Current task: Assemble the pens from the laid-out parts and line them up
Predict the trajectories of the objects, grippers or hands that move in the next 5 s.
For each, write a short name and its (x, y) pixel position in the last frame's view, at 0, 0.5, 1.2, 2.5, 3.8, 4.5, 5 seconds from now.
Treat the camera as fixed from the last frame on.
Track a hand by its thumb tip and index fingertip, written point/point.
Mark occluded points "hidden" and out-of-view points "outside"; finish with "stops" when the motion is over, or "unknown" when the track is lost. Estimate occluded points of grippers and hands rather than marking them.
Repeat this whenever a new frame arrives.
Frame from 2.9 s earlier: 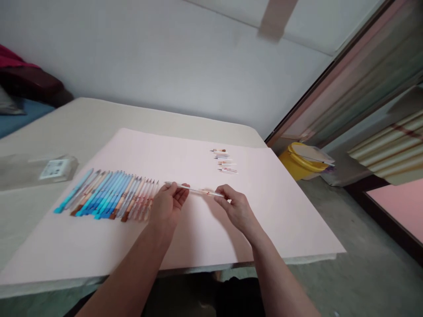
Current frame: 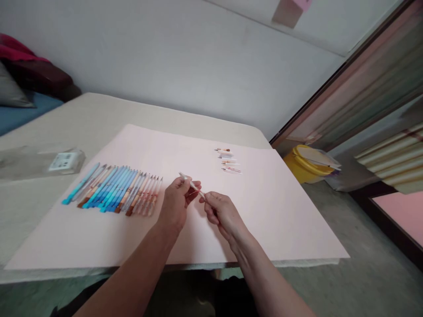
left hand: (191, 179)/(192, 180) (191, 180)/(189, 179) (188, 177)/(187, 179) (189, 180)/(187, 175) (192, 179)/(188, 182) (185, 179)/(181, 180) (185, 177)/(182, 179)
right hand: (208, 192)/(202, 202) (205, 193)/(202, 202) (203, 194)/(200, 203) (202, 195)/(200, 205) (204, 193)/(201, 203) (214, 195)/(201, 187) (206, 201)/(200, 191)

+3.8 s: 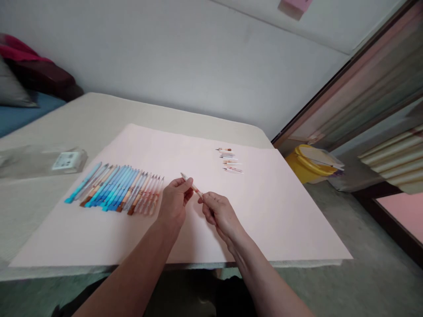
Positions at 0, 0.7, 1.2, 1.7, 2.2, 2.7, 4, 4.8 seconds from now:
peach patterned pen: (197, 191) (195, 187) (194, 188) (194, 192) (176, 194) (163, 196) stops
left hand: (193, 178)/(190, 181) (186, 178)/(183, 179) (187, 177)/(184, 179) (189, 178)/(184, 177) (196, 187)/(196, 178) (212, 213)/(220, 214) (216, 223)/(222, 223) (215, 222)/(221, 223)
right hand: (205, 193)/(202, 202) (216, 195)/(203, 186) (207, 200)/(202, 190) (204, 200)/(200, 194) unknown

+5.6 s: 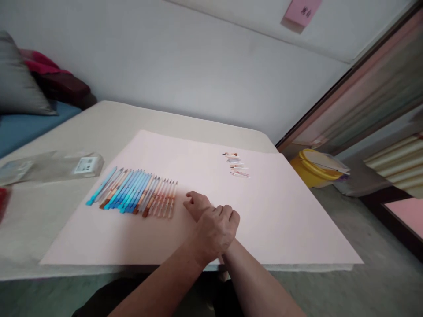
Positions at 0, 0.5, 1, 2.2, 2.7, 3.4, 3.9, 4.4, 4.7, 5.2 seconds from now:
pale pink pen grip section: hidden hidden hidden (228, 181) (213, 195) (214, 196) (206, 186) (197, 183) (198, 179) (207, 182)
thin white pen refill: hidden hidden hidden hidden hidden (237, 175) (238, 178) (216, 191) (213, 188) (214, 187)
left hand: (229, 221)/(231, 219) (221, 213)/(226, 215) (221, 216)/(227, 220) (227, 202)/(224, 200) (210, 190)/(209, 189) (211, 189)/(211, 190) (202, 182)/(203, 182) (194, 178)/(196, 180) (201, 177)/(199, 176) (215, 183)/(212, 184)

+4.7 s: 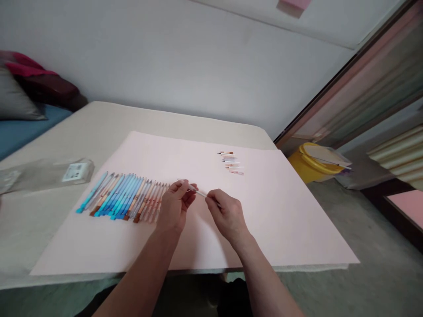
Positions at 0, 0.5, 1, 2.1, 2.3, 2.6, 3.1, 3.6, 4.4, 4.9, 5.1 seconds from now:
pale pink pen grip section: (186, 185) (196, 188) (198, 192) (181, 184) (176, 183) (181, 183) (184, 185) stops
thin white pen refill: (202, 194) (202, 193) (205, 197) (189, 186) (185, 186) (190, 187) hidden hidden hidden hidden hidden
pink pen barrel: (237, 173) (237, 173) (237, 173) (216, 190) (210, 194) (213, 197) (209, 197) (208, 196) (206, 198) (203, 197) (203, 197)
left hand: (189, 183)/(188, 182) (203, 190)/(201, 189) (204, 191)/(201, 193) (186, 183)/(183, 184) (181, 181)/(179, 182) (186, 182)/(184, 183) (191, 183)/(190, 185) (193, 184)/(193, 186) (192, 183)/(192, 185) (191, 183)/(189, 186) (190, 185)/(187, 182)
right hand: (210, 199)/(208, 202) (210, 190)/(210, 195) (218, 186)/(211, 186) (217, 190)/(217, 195) (213, 195)/(211, 199) (213, 197)/(210, 199) (210, 198)/(208, 201) (211, 197)/(210, 201) (208, 194)/(209, 206) stops

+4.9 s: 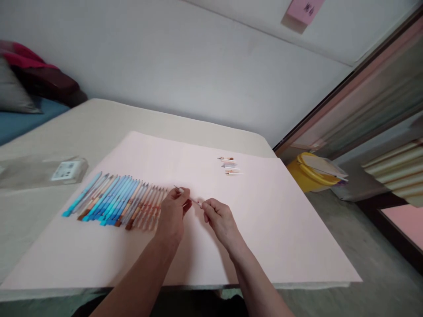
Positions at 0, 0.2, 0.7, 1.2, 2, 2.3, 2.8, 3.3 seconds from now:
left hand: (190, 190)/(187, 193) (189, 192)/(185, 188) (186, 191)/(183, 187) (186, 190)/(181, 187) (189, 192)/(180, 184) (188, 191)/(179, 186) (189, 192)/(180, 182) (188, 190)/(180, 180)

